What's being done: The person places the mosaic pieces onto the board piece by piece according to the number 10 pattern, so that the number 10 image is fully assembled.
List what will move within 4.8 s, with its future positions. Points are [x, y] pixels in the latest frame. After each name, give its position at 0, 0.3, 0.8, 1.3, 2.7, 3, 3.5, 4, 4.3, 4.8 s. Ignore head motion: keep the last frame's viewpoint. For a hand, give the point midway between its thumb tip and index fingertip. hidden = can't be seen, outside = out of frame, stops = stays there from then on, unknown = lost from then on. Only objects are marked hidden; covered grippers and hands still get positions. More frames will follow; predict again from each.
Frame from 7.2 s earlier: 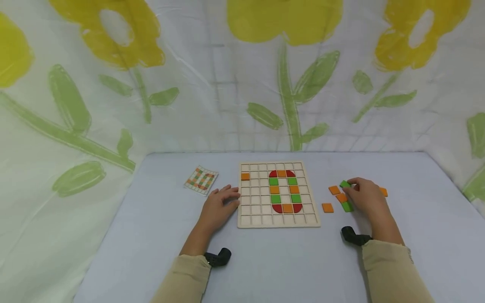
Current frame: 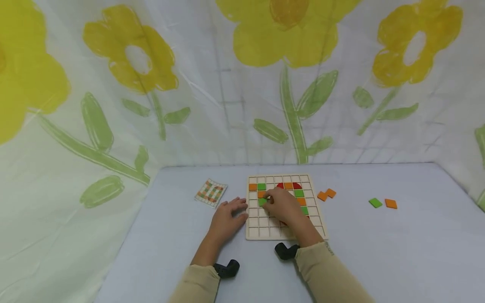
orange square tile: [330, 193] [330, 193] [330, 193] [330, 191] [272, 206] stops
right hand: [260, 203] [271, 196] [329, 195] [329, 194] [267, 205] [267, 209] [266, 206] [270, 203] [298, 188] [334, 188]

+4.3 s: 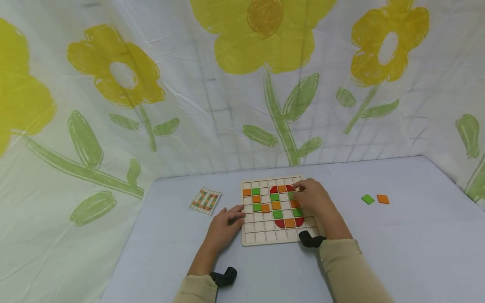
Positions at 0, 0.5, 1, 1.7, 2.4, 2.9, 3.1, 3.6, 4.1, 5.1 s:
orange square tile: [316, 196] [316, 196] [316, 196] [316, 196] [315, 193] [316, 192] [316, 192] [316, 191] [316, 191] [267, 208]
green square tile: [368, 199] [366, 197] [360, 195] hidden hidden hidden hidden hidden hidden [327, 201]
right hand: [290, 190] [327, 187] [322, 184] [318, 191] [313, 195] [315, 194] [315, 194] [315, 193] [314, 193] [263, 214]

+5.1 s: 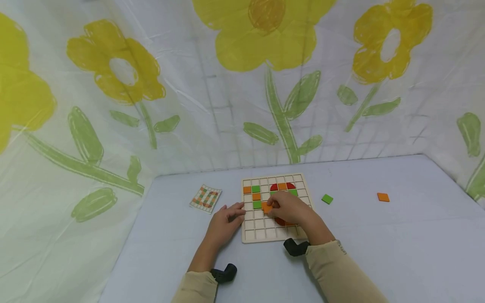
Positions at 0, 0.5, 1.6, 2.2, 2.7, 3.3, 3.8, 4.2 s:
orange square tile: [267, 206] [258, 213] stops
orange square tile: [383, 197] [383, 197] [383, 197] [383, 197] [358, 194] [330, 190] [332, 190] [308, 188]
right hand: [263, 211] [255, 213] [264, 215] [290, 194] [345, 190] [323, 191] [331, 192] [304, 189]

